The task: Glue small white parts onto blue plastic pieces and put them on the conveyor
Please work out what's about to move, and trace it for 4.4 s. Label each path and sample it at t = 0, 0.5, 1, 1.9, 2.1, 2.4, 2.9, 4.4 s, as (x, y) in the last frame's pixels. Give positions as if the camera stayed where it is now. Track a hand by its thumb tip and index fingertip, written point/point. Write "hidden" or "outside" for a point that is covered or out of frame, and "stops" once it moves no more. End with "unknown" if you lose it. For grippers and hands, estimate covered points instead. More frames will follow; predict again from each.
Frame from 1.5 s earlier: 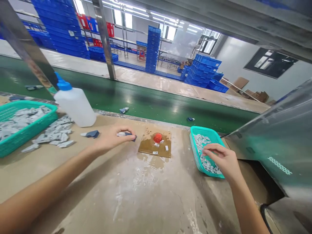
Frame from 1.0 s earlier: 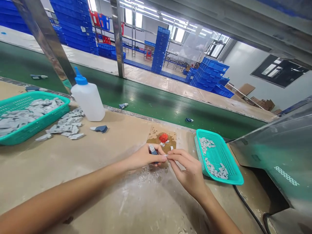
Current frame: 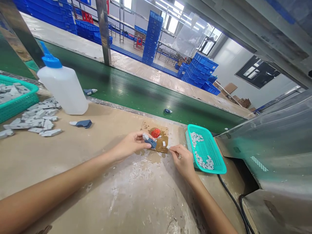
blue plastic piece with white tip: (150, 141) (152, 145) (132, 121) (106, 92) (106, 92) (106, 92) (106, 92) hidden
blue plastic piece with white tip: (168, 111) (168, 111) (168, 111) (152, 116) (160, 141) (154, 133) (156, 136) (154, 137)
small white part: (169, 148) (156, 147) hidden hidden hidden hidden hidden hidden
small white part: hidden hidden hidden (188, 143) (169, 150) (167, 142) (168, 144) (167, 152)
left hand: (154, 147)/(153, 141) (156, 150)/(154, 145) (130, 109)/(132, 98) (156, 116)/(156, 117) (173, 149)/(162, 145) (168, 142)/(156, 136) (169, 146)/(157, 140) (159, 137)/(160, 135)
right hand: (172, 149)/(168, 151) (160, 150)/(155, 151) (197, 154)/(193, 149) (191, 145)/(188, 145) (171, 150)/(166, 151) (186, 153)/(190, 149) (201, 165)/(208, 154) (171, 154)/(168, 156)

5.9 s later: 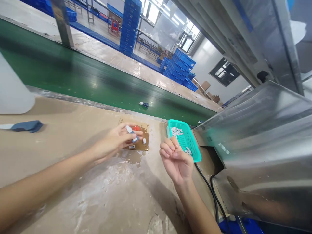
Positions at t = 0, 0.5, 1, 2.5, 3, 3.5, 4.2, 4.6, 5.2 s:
blue plastic piece with white tip: (131, 135) (106, 109) (87, 90) hidden hidden hidden hidden hidden hidden
blue plastic piece with white tip: (144, 104) (144, 104) hidden (127, 152) (124, 149) (127, 127) (141, 132) (143, 134) (149, 138)
small white part: hidden hidden hidden (145, 154) (143, 152) (146, 146) (148, 148) (149, 146) (146, 140)
left hand: (140, 133)/(138, 126) (109, 92)/(100, 75) (132, 103)/(137, 101) (150, 165)/(146, 149) (144, 158)/(145, 146) (133, 131)/(137, 123) (139, 136)/(139, 131) (140, 138)/(139, 134) (145, 142)/(144, 136)
right hand: (173, 155)/(179, 151) (184, 164)/(192, 163) (180, 155)/(174, 147) unknown

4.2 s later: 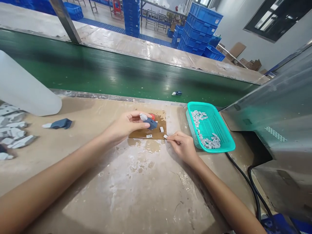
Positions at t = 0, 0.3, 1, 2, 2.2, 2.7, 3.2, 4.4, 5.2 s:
blue plastic piece with white tip: (150, 122) (152, 125) (158, 130) hidden hidden (18, 59) stops
blue plastic piece with white tip: (176, 94) (176, 94) (176, 94) (176, 94) (176, 94) (139, 95) (138, 172) (154, 151) (145, 153)
small white part: (165, 136) (166, 135) (161, 130) hidden hidden hidden hidden hidden hidden
small white part: hidden hidden hidden hidden hidden (197, 134) (157, 168) (166, 136) (153, 150)
left hand: (152, 125)/(152, 119) (155, 127)/(153, 123) (160, 132)/(159, 125) (123, 83)/(116, 80) (127, 80)/(121, 70) (140, 106)/(145, 101) (159, 171)/(153, 170) (154, 154)/(152, 147) (155, 155)/(152, 146)
right hand: (169, 139)/(165, 141) (171, 137)/(166, 139) (164, 139)/(159, 135) (210, 136)/(203, 134) (207, 131)/(202, 134) (198, 134)/(196, 137) (167, 172)/(155, 175) (170, 138)/(166, 141) (159, 156)/(152, 154)

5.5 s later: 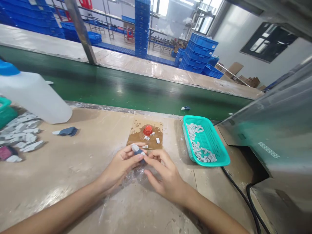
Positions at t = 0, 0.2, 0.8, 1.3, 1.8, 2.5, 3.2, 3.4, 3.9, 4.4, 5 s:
blue plastic piece with white tip: (138, 152) (142, 148) (108, 122) (63, 87) stops
blue plastic piece with white tip: (185, 108) (185, 108) (185, 108) (177, 107) (169, 130) (134, 158) (134, 147) (137, 149) (144, 153) (146, 154) (139, 138)
small white part: hidden hidden hidden hidden (197, 145) (151, 163) (160, 148) (160, 147) (159, 149) (150, 156) hidden
left hand: (146, 155)/(145, 146) (147, 147)/(146, 136) (131, 101)/(134, 90) (172, 107)/(171, 104) (161, 129)/(166, 126) (152, 165)/(149, 163) (142, 152)/(147, 138) (144, 154)/(142, 144) (148, 157)/(145, 150) (149, 159)/(147, 151) (143, 137)/(140, 129)
right hand: (148, 170)/(141, 159) (149, 166)/(139, 156) (205, 153)/(201, 152) (203, 154)/(198, 152) (200, 148)/(196, 149) (157, 166)/(149, 168) (165, 150)/(162, 154) (164, 150)/(161, 153) (163, 152)/(159, 153) (156, 162)/(149, 159) (190, 140)/(186, 133)

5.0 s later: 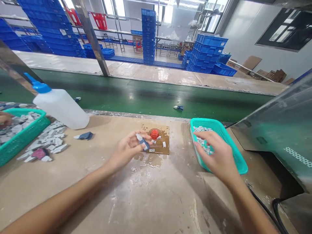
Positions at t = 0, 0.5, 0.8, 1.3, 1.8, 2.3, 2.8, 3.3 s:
blue plastic piece with white tip: (143, 142) (130, 114) (125, 103) stops
blue plastic piece with white tip: (178, 107) (178, 107) (178, 107) (150, 124) (132, 179) (133, 165) (143, 167) (142, 166)
small white part: hidden hidden hidden (186, 152) (155, 178) (167, 152) (164, 153) (154, 163)
left hand: (147, 141)/(144, 133) (140, 106)/(141, 95) (163, 109)/(169, 101) (156, 116)/(160, 117) (155, 176)/(152, 177) (144, 164)/(150, 155) (152, 166)/(154, 160) (154, 165)/(153, 159)
right hand: (196, 144)/(191, 136) (211, 153)/(203, 151) (212, 150)/(204, 146) (189, 154)/(188, 157) (160, 175)/(151, 179) (170, 153)/(168, 156) (167, 155)/(165, 157) (160, 168)/(154, 167)

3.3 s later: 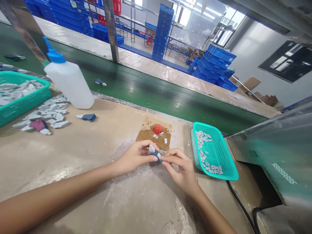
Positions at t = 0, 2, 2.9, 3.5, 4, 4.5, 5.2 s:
blue plastic piece with white tip: (156, 155) (127, 91) (127, 91) (127, 91) (127, 91) hidden hidden
blue and maroon plastic piece: (39, 125) (63, 137) (140, 171) (138, 164) (136, 159) (139, 147) (145, 139)
small white part: hidden hidden (172, 175) (154, 186) (153, 166) (167, 146) (168, 149)
left hand: (159, 158)/(158, 152) (70, 137)/(80, 128) (134, 190)/(164, 156) (151, 186)/(166, 161) (156, 169)/(154, 165) (149, 153)/(152, 142) (148, 142)/(149, 138)
right hand: (164, 161)/(159, 159) (208, 161)/(201, 153) (175, 175)/(168, 177) (159, 182)/(150, 174) (156, 169)/(156, 169) (169, 152)/(166, 154) (173, 151)/(168, 153)

